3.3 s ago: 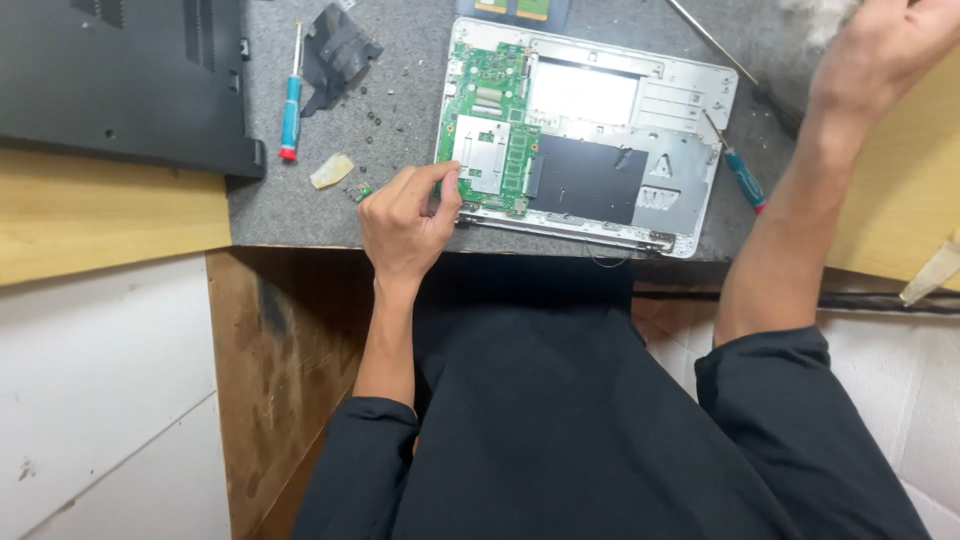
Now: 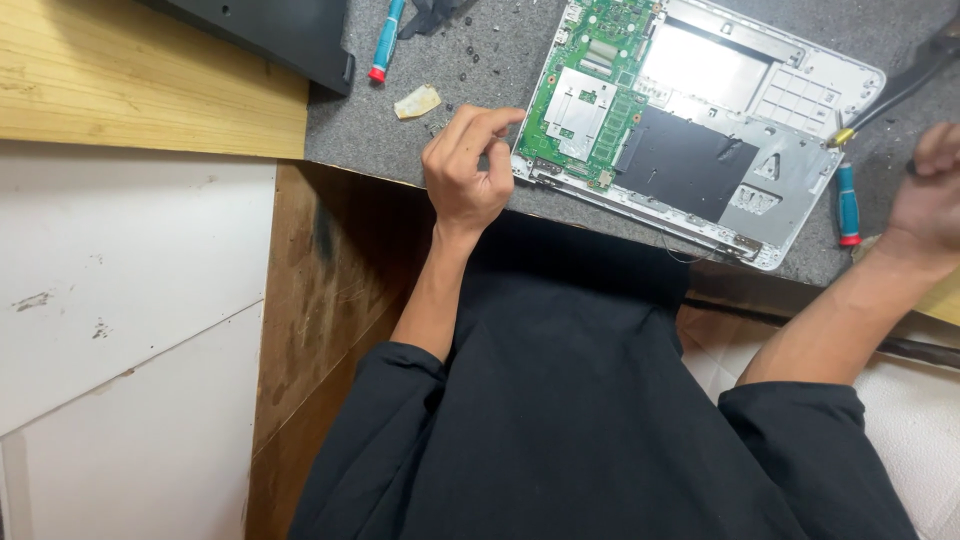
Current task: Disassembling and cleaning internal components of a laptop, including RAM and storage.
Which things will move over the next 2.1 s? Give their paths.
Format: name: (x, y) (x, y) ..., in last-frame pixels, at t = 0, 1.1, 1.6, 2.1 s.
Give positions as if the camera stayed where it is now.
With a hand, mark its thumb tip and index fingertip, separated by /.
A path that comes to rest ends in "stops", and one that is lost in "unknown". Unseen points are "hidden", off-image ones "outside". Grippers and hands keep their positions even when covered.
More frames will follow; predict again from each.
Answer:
black-handled screwdriver: (915, 168) hidden hidden (852, 76)
left hand: (487, 135)/(522, 117) (565, 173)/(571, 139) (574, 168)/(571, 142) (587, 157)/(593, 150)

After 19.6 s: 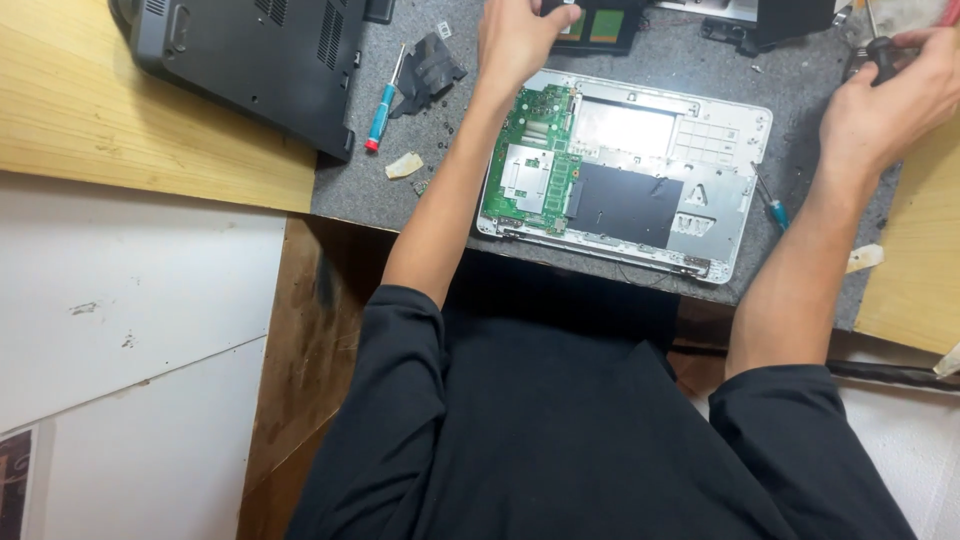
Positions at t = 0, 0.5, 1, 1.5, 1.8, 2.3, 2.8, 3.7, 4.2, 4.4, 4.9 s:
laptop touchpad with white face and green-black back: (594, 25) (645, 89) (653, 77) (691, 126) (672, 109) (628, 103) (651, 107) (603, 89) (543, 83) (547, 85) (557, 72)
black cleaning brush with yellow tip: (857, 60) (857, 60) (857, 60) (857, 60) (857, 60) (857, 60) (857, 60) (822, 87) (812, 94) (774, 96) (602, 105)
black-handled screwdriver: (881, 54) (789, 88) stops
left hand: (575, 12)/(533, 10) (627, 86)/(601, 68) (615, 74)/(606, 38) (634, 127)/(641, 69) (624, 104)/(613, 120) (614, 89)/(627, 69) (598, 102)/(595, 47) (594, 85)/(584, 46) (538, 56)/(564, 33) (505, 44)/(581, 43) (524, 48)/(608, 74)
right hand: (871, 70)/(899, 53) (656, 141)/(677, 62) (680, 109)/(716, 56) (668, 112)/(669, 109) (628, 142)/(600, 155) (647, 111)/(642, 88) (682, 119)/(686, 113) unknown

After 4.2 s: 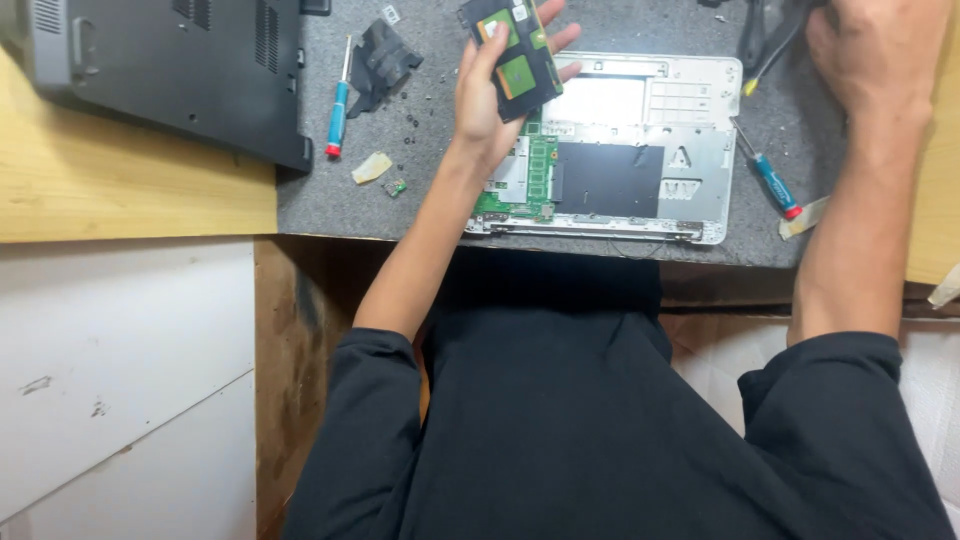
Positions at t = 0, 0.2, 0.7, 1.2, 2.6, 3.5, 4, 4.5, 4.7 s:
laptop touchpad with white face and green-black back: (511, 54) (518, 56) (525, 40) (536, 71) (485, 76) (505, 69) (515, 57) (531, 77) (540, 80)
black cleaning brush with yellow tip: (785, 33) (746, 41) (591, 73) (640, 23) hidden (620, 33) (616, 79) (631, 74) (655, 52)
left hand: (503, 24)/outside (466, 15)/(548, 4) (487, 17)/(579, 36) (502, 23)/(579, 33) (453, 43)/(505, 78) (492, 32)/(528, 7) (474, 11)/outside (493, 21)/outside (502, 21)/outside

